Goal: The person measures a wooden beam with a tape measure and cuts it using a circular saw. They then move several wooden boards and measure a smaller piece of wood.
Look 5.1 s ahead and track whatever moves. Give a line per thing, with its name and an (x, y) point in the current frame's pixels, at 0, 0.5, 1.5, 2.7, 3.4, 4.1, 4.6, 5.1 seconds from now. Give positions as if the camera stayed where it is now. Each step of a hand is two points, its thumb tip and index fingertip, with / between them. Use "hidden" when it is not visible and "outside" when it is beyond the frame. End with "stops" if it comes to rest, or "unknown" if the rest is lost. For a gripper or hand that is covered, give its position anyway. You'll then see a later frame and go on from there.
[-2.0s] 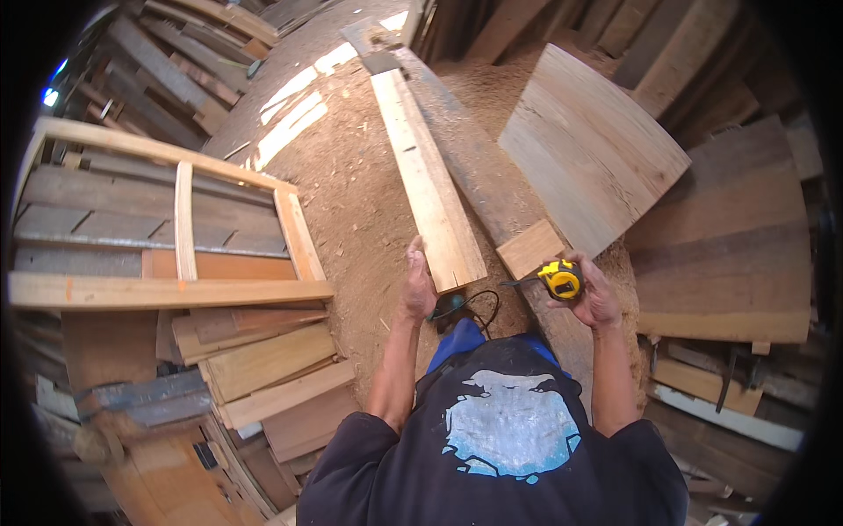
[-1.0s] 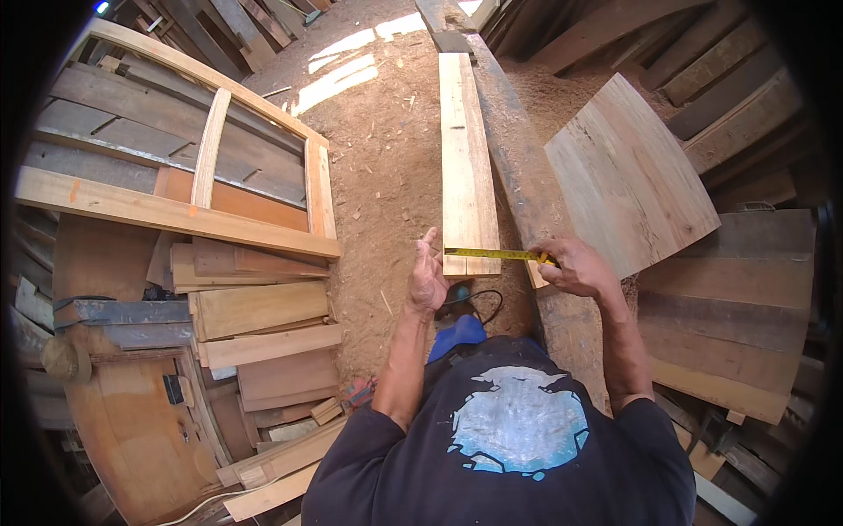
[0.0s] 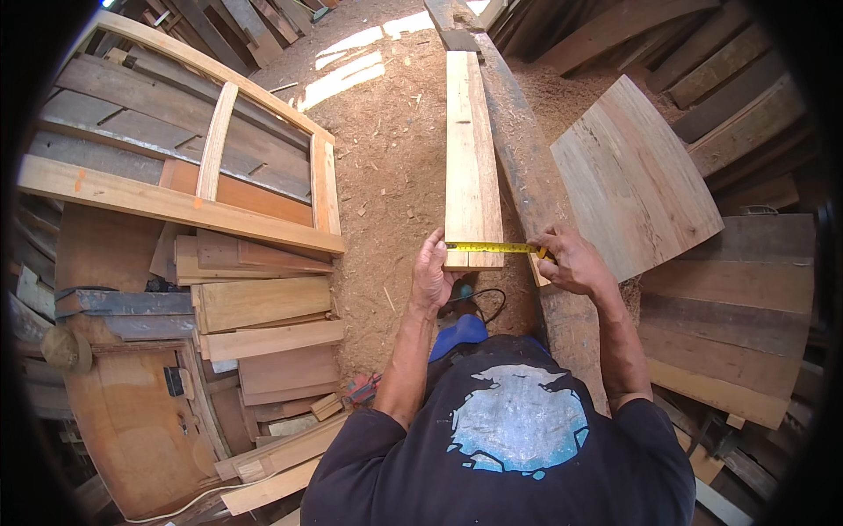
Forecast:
yellow tape measure: (544, 251) (543, 251) (584, 359) stops
teal circular saw: (458, 297) (458, 297) (458, 297) (458, 297) (458, 297) (464, 283) (445, 293) (450, 321)
long pale wooden plank: (472, 158) (471, 156) (499, 159) (508, 158) stops
left hand: (441, 242)/(450, 229) (443, 241)/(452, 229) (509, 250)/(515, 251) (522, 262)/(514, 261) (441, 384)/(422, 377) (424, 378)/(409, 375) (420, 357)/(413, 355) (433, 314)/(440, 308)
right hand: (546, 265)/(538, 244) (546, 265)/(537, 244) (567, 274)/(565, 278) (561, 290)/(556, 297) (431, 338)/(436, 331) (451, 305)/(452, 303) (452, 306)/(454, 295) (444, 348)/(447, 331)

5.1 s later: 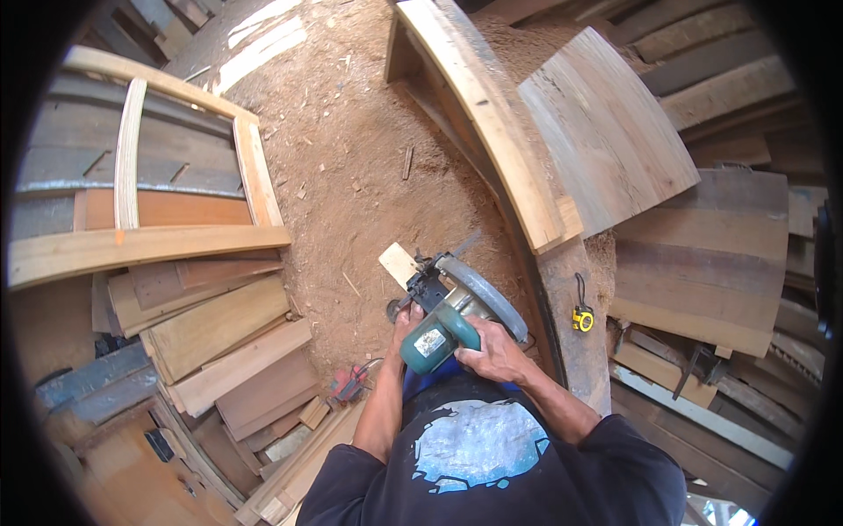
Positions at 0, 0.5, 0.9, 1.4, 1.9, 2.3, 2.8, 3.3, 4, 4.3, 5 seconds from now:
teal circular saw: (448, 313) (541, 281) (544, 274) (540, 270) (540, 269) (538, 266) (532, 250) (527, 240) (521, 220) (514, 212) (502, 184)
left hand: (421, 305)/(425, 295) (501, 261)/(476, 240) (506, 255)/(479, 235) (504, 251)/(478, 227) (507, 249)/(480, 226) (503, 247)/(478, 224) (497, 232)/(471, 211) (494, 222)/(469, 201) (492, 204)/(467, 183) (481, 199)/(457, 179) (470, 171)/(448, 156)
right hand: (461, 352)/(457, 331) (554, 319)/(552, 299) (558, 302)/(556, 284) (554, 299)/(552, 277) (551, 302)/(546, 277) (551, 299)/(545, 276) (544, 280)/(542, 261) (541, 271)/(535, 251) (531, 254)/(526, 236) (526, 243)/(521, 225) (515, 206)/(509, 191)

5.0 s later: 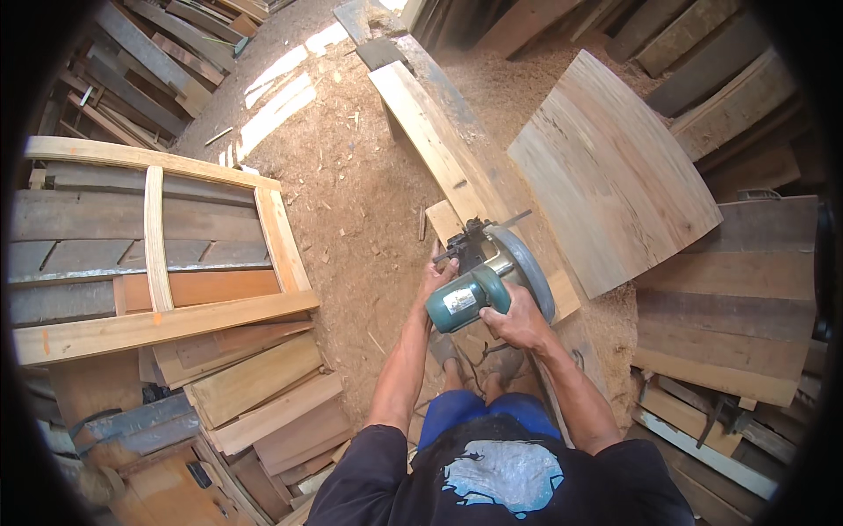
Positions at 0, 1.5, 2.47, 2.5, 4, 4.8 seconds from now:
teal circular saw: (482, 279) (452, 234) (450, 227) (450, 227) (451, 232) (437, 209)
left hand: (457, 259)/(440, 238) (431, 219)/(418, 201) (428, 212)/(414, 195) (429, 212)/(414, 195) (427, 180)/(427, 173) (424, 240)/(429, 224)
right hand: (487, 310)/(483, 292) (450, 259)/(451, 242) (446, 250)/(446, 233) (446, 250)/(446, 233) (446, 261)/(451, 244) (431, 229)/(432, 210)

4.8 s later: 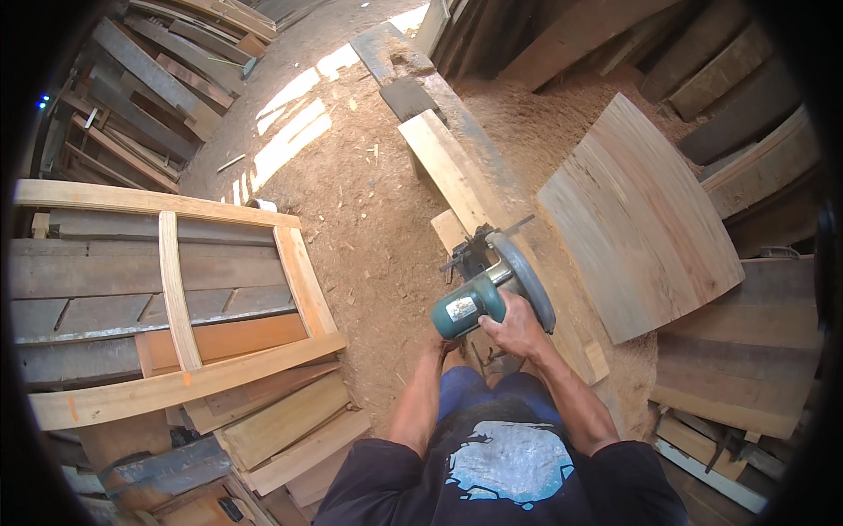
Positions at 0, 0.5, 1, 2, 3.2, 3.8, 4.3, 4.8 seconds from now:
teal circular saw: (485, 287) (482, 282) (483, 278) (474, 269) (447, 226) (433, 200) (424, 186) (412, 165)
left hand: (468, 312)/(471, 293) (456, 228)/(471, 208) (458, 228)/(462, 226) (439, 258)/(465, 265) (421, 226)/(441, 223) (413, 214)/(422, 204) (410, 203)/(410, 190) (399, 182)/(401, 169)
right hand: (485, 319)/(485, 296) (482, 313)/(481, 293) (479, 310)/(480, 288) (470, 299)/(470, 279) (442, 243)/(442, 225) (426, 217)/(425, 205) (413, 195)/(418, 186) (401, 174)/(404, 163)

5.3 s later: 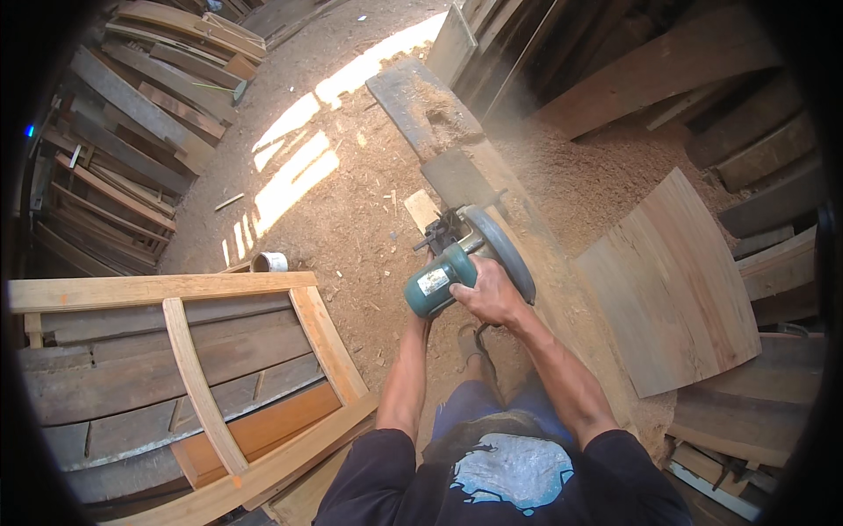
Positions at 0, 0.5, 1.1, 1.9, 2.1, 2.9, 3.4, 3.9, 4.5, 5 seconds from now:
teal circular saw: (460, 260) (452, 246) (452, 235) (441, 227) (440, 233) (452, 324) (593, 379) (598, 492) outside (454, 504)
narrow pale wooden strip: hidden hidden hidden hidden hidden (566, 372) (566, 372) (556, 369) (582, 432) outside
left hand: (441, 269)/(435, 247) (435, 260)/(434, 244) (435, 255)/(438, 245) (416, 245)/(423, 235) (412, 246)/(421, 237) (421, 334)/(427, 324) (515, 296)/(512, 298) (514, 298)/(515, 292) (534, 323)/(537, 321) (634, 427)/(655, 404)
right hand: (457, 289)/(455, 269) (449, 268)/(446, 251) (442, 254)/(440, 234) (429, 248)/(431, 233) (433, 256)/(434, 242) (453, 388)/(456, 364) (586, 427)/(596, 401) (595, 524)/(605, 514) outside (458, 511)/(454, 511)

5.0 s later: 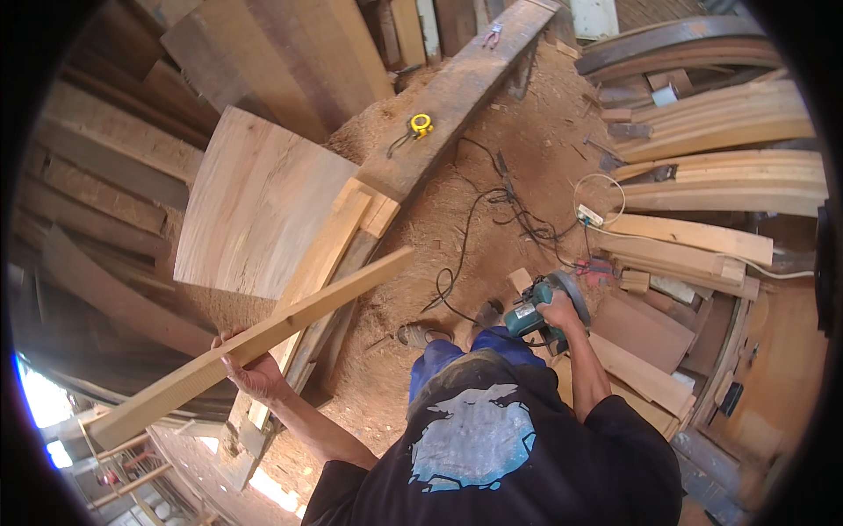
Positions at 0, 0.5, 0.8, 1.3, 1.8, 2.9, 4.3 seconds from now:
teal circular saw: (544, 306) (562, 327) (569, 329) (582, 300) (560, 294) (531, 295) (531, 295)
long pale wooden plank: (303, 287) (303, 287) (303, 287) (303, 287) (303, 287) (303, 287) (368, 192)
narrow pale wooden strip: (257, 339) (441, 218) (457, 280) (459, 305) (448, 313) (433, 287) (620, 289)
left hand: (225, 358)/(215, 337) (401, 288)/(400, 280) (421, 328)/(411, 319) (431, 364)/(424, 362) (429, 368)/(422, 366) (452, 334)/(440, 324) (387, 227)/(393, 212)
right hand: (542, 306)/(550, 305) (546, 335)/(550, 330) (550, 338)/(554, 335) (569, 312)/(569, 312) (539, 308)/(542, 303) (476, 323)/(468, 312) (587, 288)/(594, 279)

